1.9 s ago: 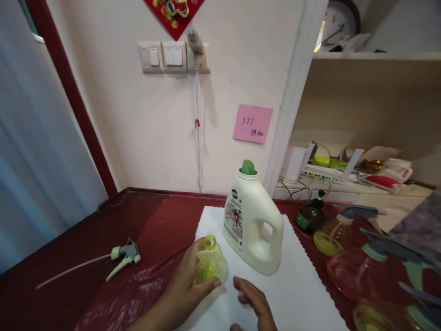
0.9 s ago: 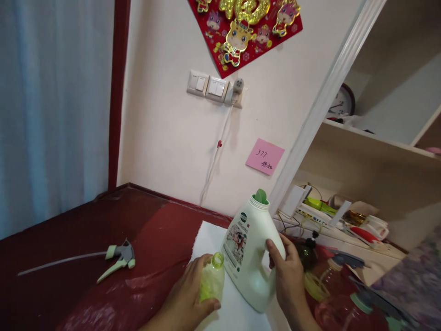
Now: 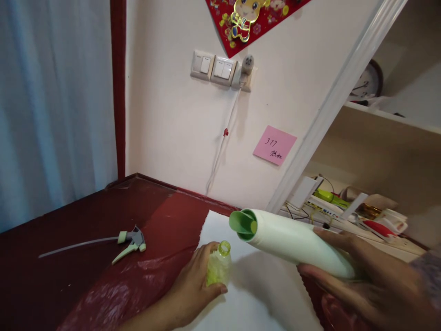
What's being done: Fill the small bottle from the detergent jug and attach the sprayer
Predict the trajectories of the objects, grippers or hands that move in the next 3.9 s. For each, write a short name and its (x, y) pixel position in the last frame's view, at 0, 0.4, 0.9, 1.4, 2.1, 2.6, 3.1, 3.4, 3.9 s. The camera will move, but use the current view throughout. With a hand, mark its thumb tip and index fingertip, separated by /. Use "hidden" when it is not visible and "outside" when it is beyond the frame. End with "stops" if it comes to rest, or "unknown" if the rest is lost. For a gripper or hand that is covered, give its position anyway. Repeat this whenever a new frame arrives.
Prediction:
pale green detergent jug: (300, 246) (326, 257) (324, 258) (322, 256) stops
right hand: (316, 265)/(319, 238) (310, 274)/(312, 249) (304, 274)/(305, 250) (299, 270)/(301, 248) stops

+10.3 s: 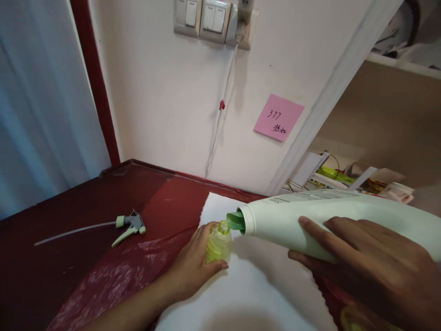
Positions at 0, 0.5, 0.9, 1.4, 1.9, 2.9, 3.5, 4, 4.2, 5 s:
pale green detergent jug: (331, 226) (329, 226) (329, 225) (328, 225) (328, 224) (328, 224) (328, 223) (329, 223) (328, 223) (293, 203)
right hand: (311, 244)/(304, 225) (311, 244)/(305, 226) (311, 245)/(304, 226) (311, 244)/(305, 226) (308, 244)/(301, 224) (312, 244)/(304, 226) (314, 242)/(303, 226) (314, 242)/(304, 227) (314, 243)/(304, 226) (300, 204)/(312, 188)

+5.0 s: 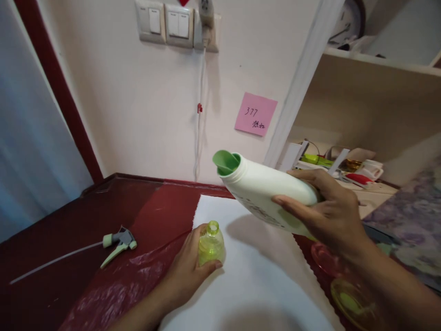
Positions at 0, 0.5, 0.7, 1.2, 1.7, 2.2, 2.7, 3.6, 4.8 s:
pale green detergent jug: (270, 196) (250, 200) (247, 203) (254, 203) stops
small yellow-green bottle: (211, 246) (211, 244) (211, 243) (211, 242) (212, 249) (213, 247) (214, 245) (217, 241) (224, 248)
grey and green sprayer head with tube: (122, 239) (122, 239) (122, 239) (122, 239) (122, 239) (119, 241) (151, 179) (213, 207) (216, 215)
left hand: (215, 260)/(207, 227) (214, 256)/(205, 225) (215, 254)/(204, 224) (216, 253)/(204, 221) (202, 262)/(203, 226) (109, 242)/(114, 237) (149, 185)/(148, 181) (216, 217)/(209, 204) (218, 228)/(216, 215)
right hand: (275, 195)/(286, 179) (267, 195)/(273, 190) (263, 196)/(268, 193) (254, 225)/(263, 206) (209, 253)/(213, 225) (207, 253)/(213, 225) (206, 253)/(211, 223) (204, 255)/(212, 222) (230, 239)/(245, 215)

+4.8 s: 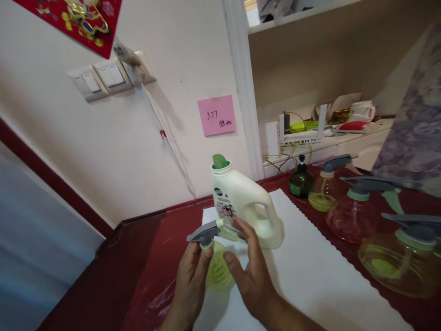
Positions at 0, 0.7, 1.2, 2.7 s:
left hand: (212, 246)/(211, 232) (212, 247)/(208, 234) (207, 243)/(209, 233) (212, 246)/(203, 239)
right hand: (225, 254)/(234, 222) (213, 238)/(206, 236) (212, 237)/(207, 236) (210, 242)/(204, 238)

